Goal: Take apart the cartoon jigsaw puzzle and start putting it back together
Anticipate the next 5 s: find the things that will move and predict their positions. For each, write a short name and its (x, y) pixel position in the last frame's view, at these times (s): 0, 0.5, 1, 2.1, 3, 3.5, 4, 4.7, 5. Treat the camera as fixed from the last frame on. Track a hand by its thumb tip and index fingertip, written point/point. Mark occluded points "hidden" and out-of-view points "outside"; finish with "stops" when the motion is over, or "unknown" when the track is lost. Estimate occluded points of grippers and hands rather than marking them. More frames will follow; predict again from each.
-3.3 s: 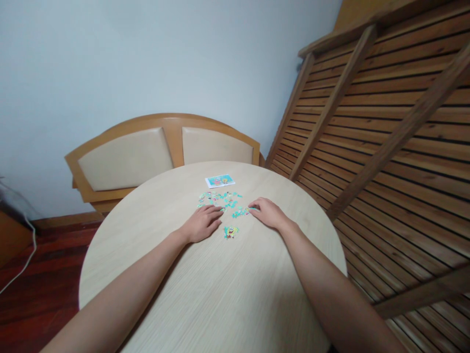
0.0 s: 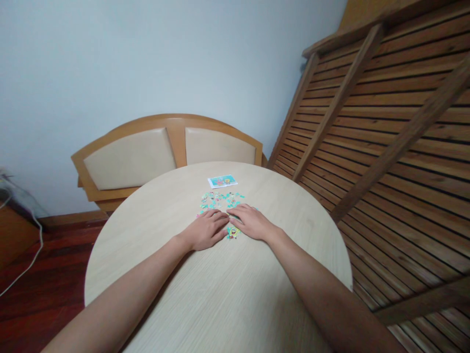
small turquoise puzzle piece: hidden hidden hidden (225, 192) (232, 210) (242, 217) (239, 225) (238, 233) (238, 232)
left hand: (228, 232)/(233, 224) (228, 232)/(232, 224) (222, 204)/(222, 202) (221, 196)/(222, 195) (230, 215)/(230, 215) (229, 239)/(234, 235) (229, 234)/(231, 231) stops
right hand: (230, 220)/(225, 214) (232, 218)/(230, 217) (237, 217)/(233, 214) (239, 217)/(234, 214) (235, 216)/(230, 215) (244, 218)/(238, 217) (245, 226)/(236, 223) (239, 230)/(235, 229) (240, 236)/(235, 231)

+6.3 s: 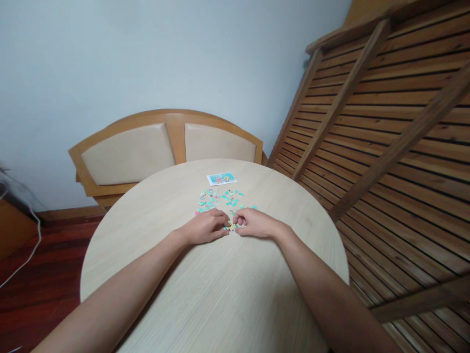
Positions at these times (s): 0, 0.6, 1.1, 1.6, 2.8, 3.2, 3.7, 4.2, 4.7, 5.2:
small turquoise puzzle piece: hidden hidden hidden (238, 214) (239, 216) (239, 220) (240, 222) (241, 226) stops
right hand: (239, 232)/(235, 226) (236, 231)/(235, 227) (240, 230)/(234, 228) (250, 213)/(247, 214) (241, 219)/(237, 216) (243, 221)/(238, 218) (242, 223)/(239, 220) (244, 230)/(240, 226) stops

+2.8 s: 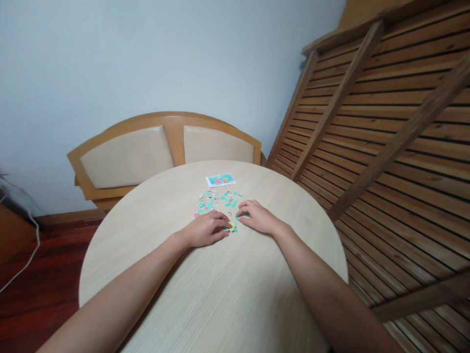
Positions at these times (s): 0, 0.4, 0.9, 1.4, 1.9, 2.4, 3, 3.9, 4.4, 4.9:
small turquoise puzzle piece: (238, 217) (238, 221) (239, 223) (240, 227) stops
left hand: (229, 234)/(233, 230) (229, 234)/(233, 230) (230, 234)/(233, 230) (229, 234)/(233, 230) (229, 234)/(233, 230) (228, 234)/(234, 230) (228, 234)/(235, 230) (227, 233)/(233, 232) (230, 230)/(236, 221) (216, 219)/(221, 216)
right hand: (240, 220)/(236, 217) (242, 222)/(237, 219) (241, 224)/(238, 221) (243, 231)/(239, 226) (241, 232)/(238, 228) (240, 231)/(238, 228) (239, 231)/(238, 228) (241, 222)/(236, 215) (243, 221)/(240, 222) (244, 221)/(240, 221)

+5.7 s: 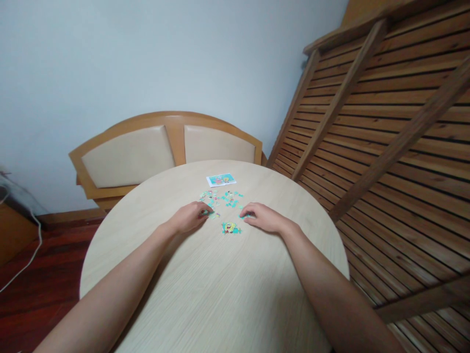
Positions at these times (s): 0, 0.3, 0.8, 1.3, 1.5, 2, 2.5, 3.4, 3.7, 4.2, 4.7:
left hand: (206, 216)/(213, 214) (202, 214)/(207, 210) (203, 215)/(204, 215) (199, 214)/(203, 213) (197, 214)/(201, 212) (194, 214)/(198, 212) (193, 211)/(196, 212) (200, 207)/(204, 200) (205, 205)/(205, 196) (198, 202)/(199, 198) (197, 204)/(199, 201)

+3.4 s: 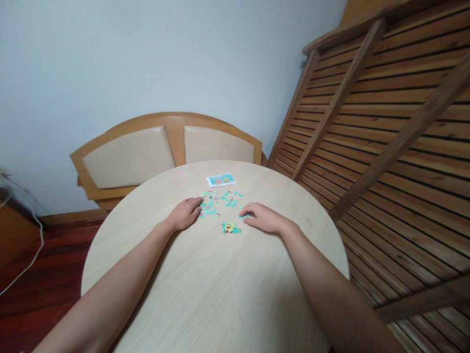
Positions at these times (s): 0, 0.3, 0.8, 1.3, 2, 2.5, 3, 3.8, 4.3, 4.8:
left hand: (201, 207)/(204, 200) (205, 205)/(205, 196) (198, 202)/(199, 198) (197, 205)/(200, 201) (212, 212)/(211, 203) (210, 212)/(211, 203) (213, 211)/(210, 202) (219, 208)/(219, 200) (219, 210)/(221, 202) (230, 225)/(235, 214)
right hand: (244, 220)/(239, 217) (244, 220)/(240, 218) (244, 220)/(240, 218) (244, 220)/(240, 217) (251, 216)/(246, 210) (254, 212)/(248, 209) (253, 208)/(250, 205) (253, 206)/(249, 205) (250, 206)/(246, 206) (235, 211)/(231, 201)

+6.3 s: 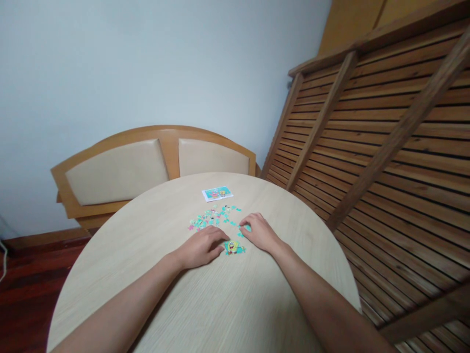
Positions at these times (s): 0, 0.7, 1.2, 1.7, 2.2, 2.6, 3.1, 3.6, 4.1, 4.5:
left hand: (223, 247)/(230, 242) (218, 239)/(223, 235) (210, 233)/(213, 228) (207, 229)/(207, 221) (209, 230)/(212, 224) (212, 231)/(214, 231) (211, 230)/(214, 233) (231, 253)/(236, 246) (214, 236)/(217, 231) (207, 234)/(208, 232)
right hand: (241, 228)/(240, 227) (237, 232)/(233, 226) (247, 223)/(242, 221) (254, 224)/(249, 222) (254, 225)/(249, 222) (255, 225)/(249, 222) (261, 226)/(255, 224) (258, 226)/(254, 226) (255, 234)/(252, 223) (251, 230)/(249, 222)

